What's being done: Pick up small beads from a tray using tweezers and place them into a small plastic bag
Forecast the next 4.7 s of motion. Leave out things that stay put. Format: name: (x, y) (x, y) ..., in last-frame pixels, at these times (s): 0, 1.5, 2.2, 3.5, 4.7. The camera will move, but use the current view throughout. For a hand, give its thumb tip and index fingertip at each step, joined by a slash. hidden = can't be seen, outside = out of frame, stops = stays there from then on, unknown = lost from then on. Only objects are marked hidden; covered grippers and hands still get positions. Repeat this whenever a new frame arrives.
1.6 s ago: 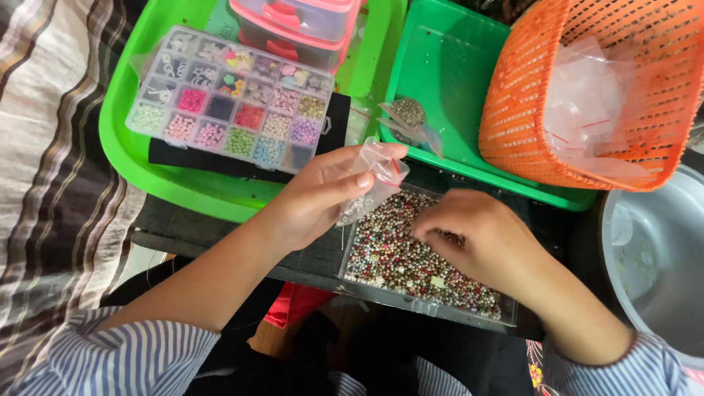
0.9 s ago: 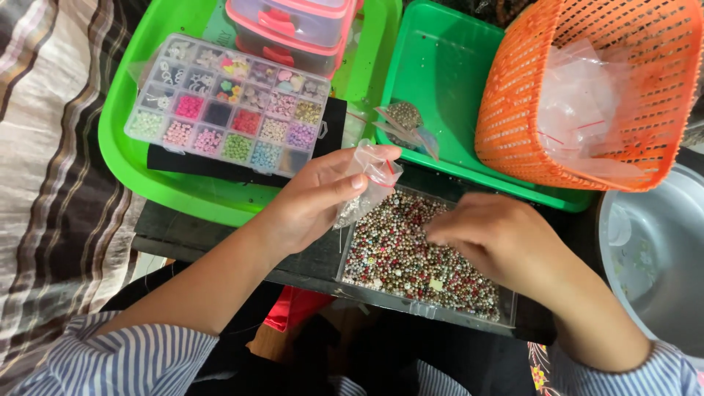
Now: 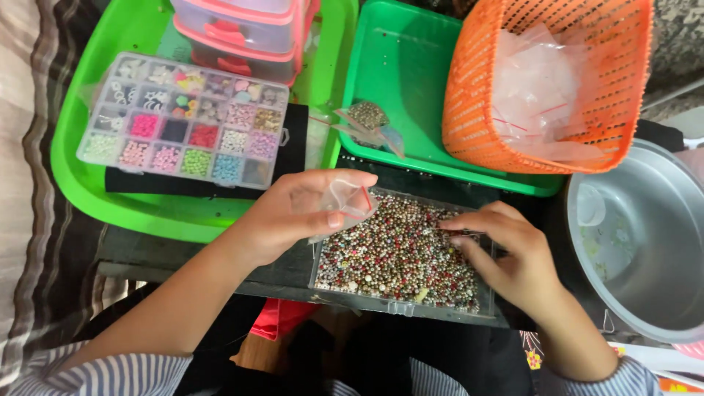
small clear zip bag: (339, 205) (360, 228) (360, 236) (360, 227) (405, 245)
metal tweezers: (462, 232) (426, 227) (415, 229) (477, 267) (494, 227)
left hand: (343, 219)/(369, 177) (362, 260)/(384, 200) (364, 266)/(391, 213) (367, 248)/(379, 198) (410, 269)/(424, 217)
right hand: (451, 240)/(444, 227) (425, 222)/(420, 220) (437, 237)/(440, 234) (466, 269)/(469, 262) (482, 230)/(491, 217)

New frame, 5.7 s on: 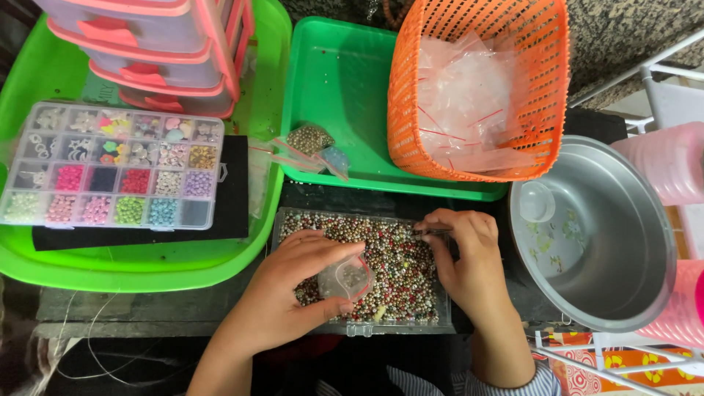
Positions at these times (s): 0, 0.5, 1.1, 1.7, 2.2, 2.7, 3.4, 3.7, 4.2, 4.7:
metal tweezers: (436, 230) (393, 277) (409, 265) (419, 258) (392, 250) (395, 261) (390, 275) (386, 273) hidden hidden
left hand: (358, 302)/(364, 249) (358, 305)/(362, 249) (353, 299)/(362, 249) (349, 292)/(357, 245) (346, 286)/(353, 242) (353, 294)/(354, 242) stops
right hand: (428, 235)/(426, 222) (410, 284)/(414, 288) (381, 268)/(365, 269) (424, 265)/(419, 251) (384, 252)/(379, 245) (416, 270)/(423, 262) (379, 277)/(378, 272) (389, 279)/(393, 274) (376, 278)/(375, 279) (374, 278)/(379, 280)

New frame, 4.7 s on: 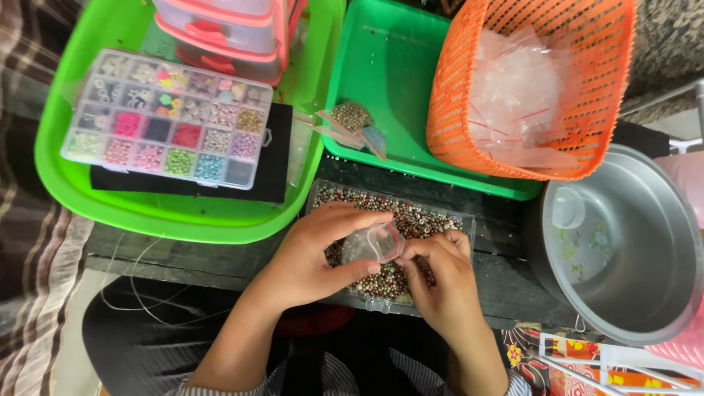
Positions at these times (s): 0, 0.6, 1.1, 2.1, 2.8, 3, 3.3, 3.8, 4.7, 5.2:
small clear zip bag: (372, 244) (376, 254) (369, 254) (369, 247) (369, 244) (368, 243) (368, 241) (364, 227) (359, 223) (361, 222)
metal tweezers: hidden (423, 248) (472, 255) (409, 258) (412, 253) (399, 260) (398, 255) (395, 245) (424, 288) (414, 253)
left hand: (380, 266)/(390, 218) (386, 283)/(392, 225) (382, 284)/(389, 224) (382, 274)/(387, 214) (383, 268)/(387, 213) (382, 266)/(386, 212) (380, 256)/(388, 210) (371, 246)/(378, 199) (366, 238)/(374, 195) (368, 241)/(372, 196)
right hand: (399, 257)/(404, 259) (421, 242)/(436, 248) (458, 259)/(497, 250) (393, 268)/(404, 253) (397, 259)/(405, 252) (389, 266)/(395, 258) (370, 265)/(368, 258) (387, 250)/(387, 243) (419, 299)/(417, 294) (409, 265)/(414, 255)

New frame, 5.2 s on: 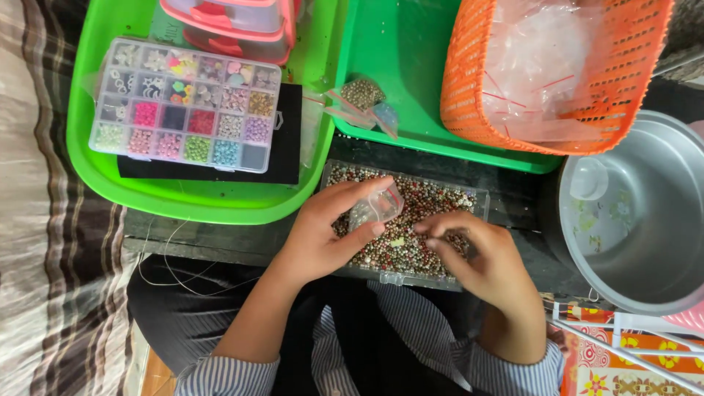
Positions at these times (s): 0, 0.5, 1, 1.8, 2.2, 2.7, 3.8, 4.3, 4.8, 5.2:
small clear zip bag: (376, 207) (380, 210) (382, 218) (386, 229) (389, 230) (388, 230) (390, 226) (392, 227) (394, 230) (395, 232)
metal tweezers: (429, 234) (480, 243) (464, 253) (485, 241) (468, 238) (480, 247) (464, 241) (460, 249) (494, 211) (488, 211)
left hand: (384, 225)/(386, 181) (389, 228)/(396, 181) (394, 234)/(401, 192) (396, 252)/(407, 202) (401, 254)/(413, 202) (400, 252)/(412, 204) (403, 249)/(415, 203) (406, 249)/(417, 203) stops
right hand: (424, 245)/(428, 236) (488, 255)/(481, 245) (471, 261)/(462, 257) (487, 251)/(490, 252) (466, 245)/(471, 243) (479, 249)/(478, 253) (472, 239)/(466, 249) (476, 250)/(475, 276) (497, 213)/(493, 208) (488, 207)/(487, 211)

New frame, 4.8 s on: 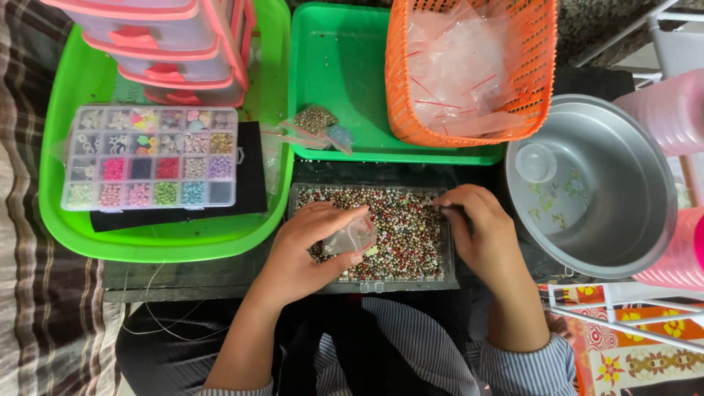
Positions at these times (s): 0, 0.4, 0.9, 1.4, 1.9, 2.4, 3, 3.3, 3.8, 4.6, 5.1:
metal tweezers: (444, 206) (442, 207) (425, 219) (440, 203) (426, 220) (452, 206) (447, 210) (408, 251) (436, 195) (452, 202) (441, 202)
left hand: (363, 256)/(365, 209) (365, 257)/(367, 211) (360, 255)/(363, 211) (362, 250)/(365, 205) (363, 252)/(365, 207) (362, 254)/(366, 209) (364, 272)/(366, 212) (364, 274)/(368, 228) (365, 269)/(366, 231) stops
right hand: (449, 207)/(442, 202) (442, 203)/(440, 207) (441, 226)/(447, 238) (442, 206)/(446, 203) (436, 221)/(447, 225) (451, 208)/(453, 203) (451, 209)/(456, 211) (420, 255)/(422, 264) (434, 198)/(437, 195) (454, 206)/(454, 197) (449, 199)/(443, 206)

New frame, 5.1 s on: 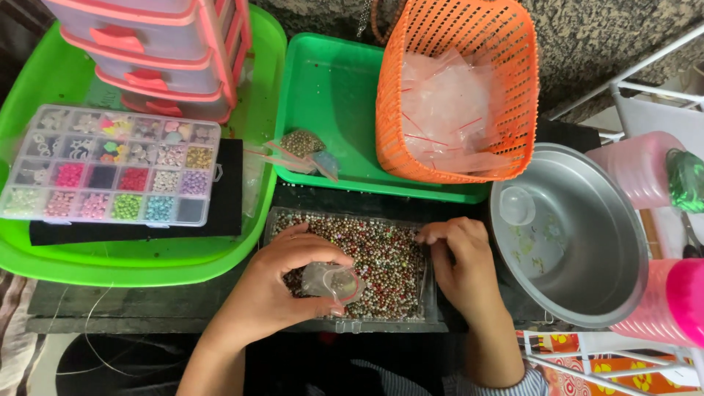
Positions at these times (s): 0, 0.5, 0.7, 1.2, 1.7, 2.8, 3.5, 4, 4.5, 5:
metal tweezers: (427, 239) hidden hidden hidden (428, 289) (428, 284) (412, 311) (382, 281) (367, 308) (393, 291)
right hand: (435, 237)/(428, 243) (431, 291)/(417, 287) (431, 300)/(423, 296) (434, 316)/(413, 314) (433, 292)/(414, 286) (419, 286)/(402, 279) (419, 314)/(411, 310) (419, 301)/(416, 293) (368, 307)/(369, 314) (396, 298)/(393, 296)

